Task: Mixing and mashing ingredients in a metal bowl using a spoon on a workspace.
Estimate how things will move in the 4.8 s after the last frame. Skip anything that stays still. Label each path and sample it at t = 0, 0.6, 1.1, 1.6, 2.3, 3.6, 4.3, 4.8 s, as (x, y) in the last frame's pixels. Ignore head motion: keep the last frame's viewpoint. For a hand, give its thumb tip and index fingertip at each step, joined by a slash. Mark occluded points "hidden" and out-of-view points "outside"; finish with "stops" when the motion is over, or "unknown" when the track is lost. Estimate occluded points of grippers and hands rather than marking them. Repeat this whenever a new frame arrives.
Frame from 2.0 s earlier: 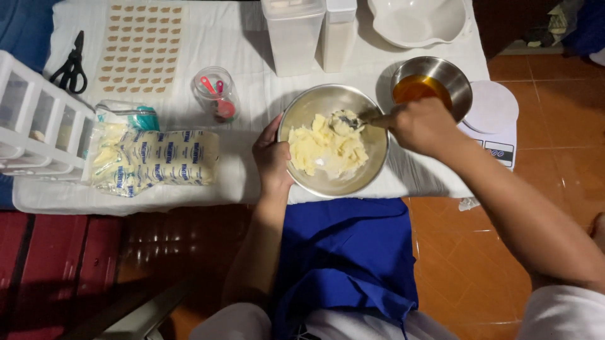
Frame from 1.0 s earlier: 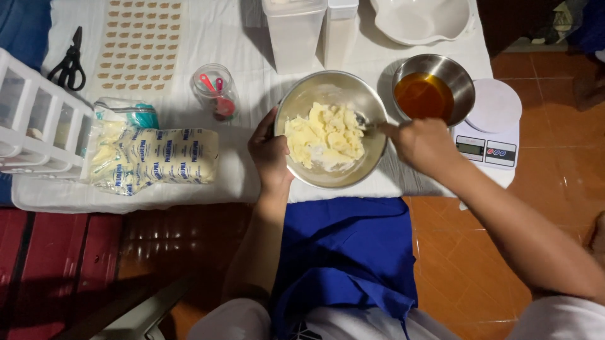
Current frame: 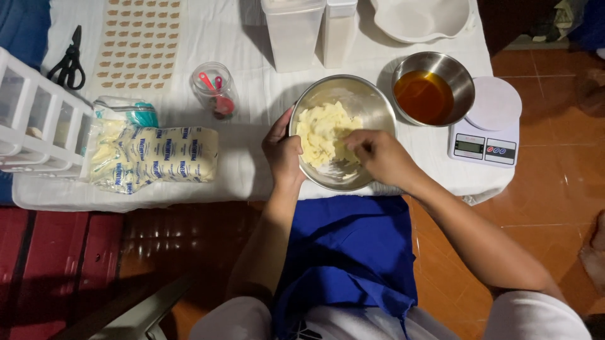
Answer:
metal spoon: (342, 141) (366, 144) (348, 154) (366, 140) (361, 133) (338, 146) (337, 155) (359, 148)
left hand: (303, 152)/(291, 112) (293, 147)/(279, 106) (299, 147)/(291, 106) (291, 146)/(282, 105) (289, 145)/(279, 106) (299, 151)/(290, 114) (294, 151)/(289, 116) (289, 148)/(287, 105)
right hand: (354, 145)/(342, 141) (385, 142)/(373, 144) (358, 152)/(348, 158) (397, 143)/(386, 141) (386, 146)/(381, 146) (361, 156)/(352, 154) (353, 167)/(344, 163) (377, 157)/(370, 154)

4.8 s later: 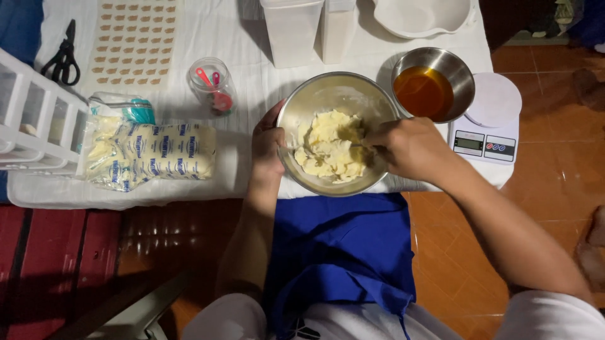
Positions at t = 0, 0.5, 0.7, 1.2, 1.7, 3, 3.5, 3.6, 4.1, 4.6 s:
steel mixing bowl of cream cheese: (337, 134) (332, 141) (335, 137) (326, 127) (335, 131) (328, 141) stops
metal spoon: (357, 144) (341, 154) (357, 139) (366, 139) (356, 165) (351, 139) (354, 136) (354, 135) (336, 156) (330, 148)
left hand: (286, 144)/(284, 101) (287, 144)/(286, 103) (292, 147)/(287, 107) (287, 142)/(276, 102) (298, 139)/(289, 101) (286, 142)/(284, 112) (306, 166)/(277, 143) (302, 165)/(276, 145) (300, 169)/(274, 138) (286, 155)/(276, 131)
right hand: (375, 154)/(368, 150) (357, 158)/(350, 161) (372, 146)/(367, 150) (385, 146)/(373, 146) (364, 168)/(361, 167) (364, 154)/(369, 160) (358, 144)/(359, 133) (360, 146)/(362, 136) (348, 169)/(347, 163) (343, 157)/(338, 156)

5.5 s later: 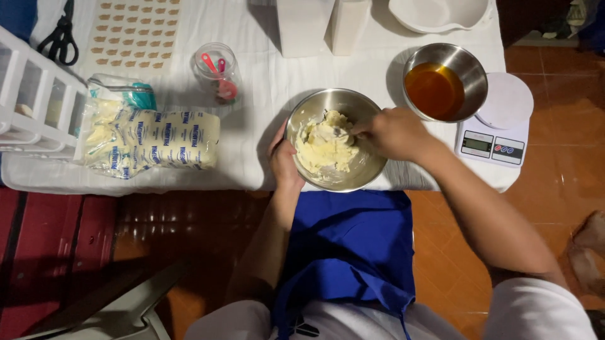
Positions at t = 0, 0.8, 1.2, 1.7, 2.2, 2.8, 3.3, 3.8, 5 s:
metal spoon: (351, 133) (366, 141) (346, 153) (369, 135) (355, 153) (356, 152) (341, 150) (356, 132) (358, 155)
right hand: (358, 139)/(365, 140) (388, 139)/(378, 143) (359, 170)/(360, 172) (385, 135)/(380, 139) (369, 166)/(365, 167) (376, 148)/(367, 149) (356, 150)/(352, 151) (381, 131)/(380, 133) (380, 151)/(376, 156)

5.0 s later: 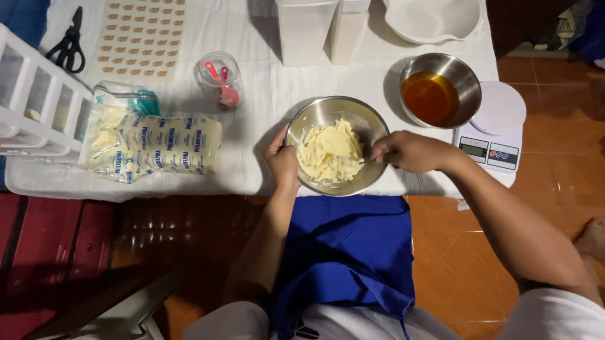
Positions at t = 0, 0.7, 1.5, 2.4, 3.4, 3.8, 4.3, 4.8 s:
metal spoon: (358, 160) (344, 171) (351, 170) (366, 156) (357, 161) (366, 156) (338, 163) (358, 133)
right hand: (380, 156)/(375, 161) (359, 171)/(354, 173) (370, 167)/(362, 171) (392, 160)/(382, 163) (373, 163)/(370, 166) (387, 145)/(379, 153) (352, 167)/(344, 170) (368, 134)/(361, 135)

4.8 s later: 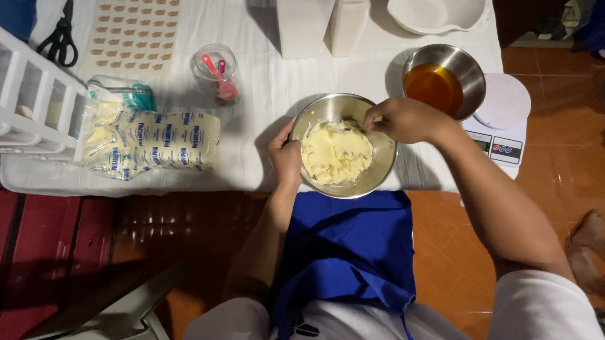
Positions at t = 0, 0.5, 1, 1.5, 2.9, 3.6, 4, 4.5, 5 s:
metal spoon: (359, 127) (362, 160) (366, 130) (352, 160) (340, 127) (349, 143) (355, 134) (354, 141) (369, 142)
right hand: (370, 128)/(363, 130) (382, 151)/(373, 159) (383, 136)/(376, 132) (379, 158)/(366, 160) (359, 131)/(363, 132) (364, 140)/(371, 144) (375, 130)/(370, 134) (369, 130)/(370, 136) (383, 136)/(379, 139)

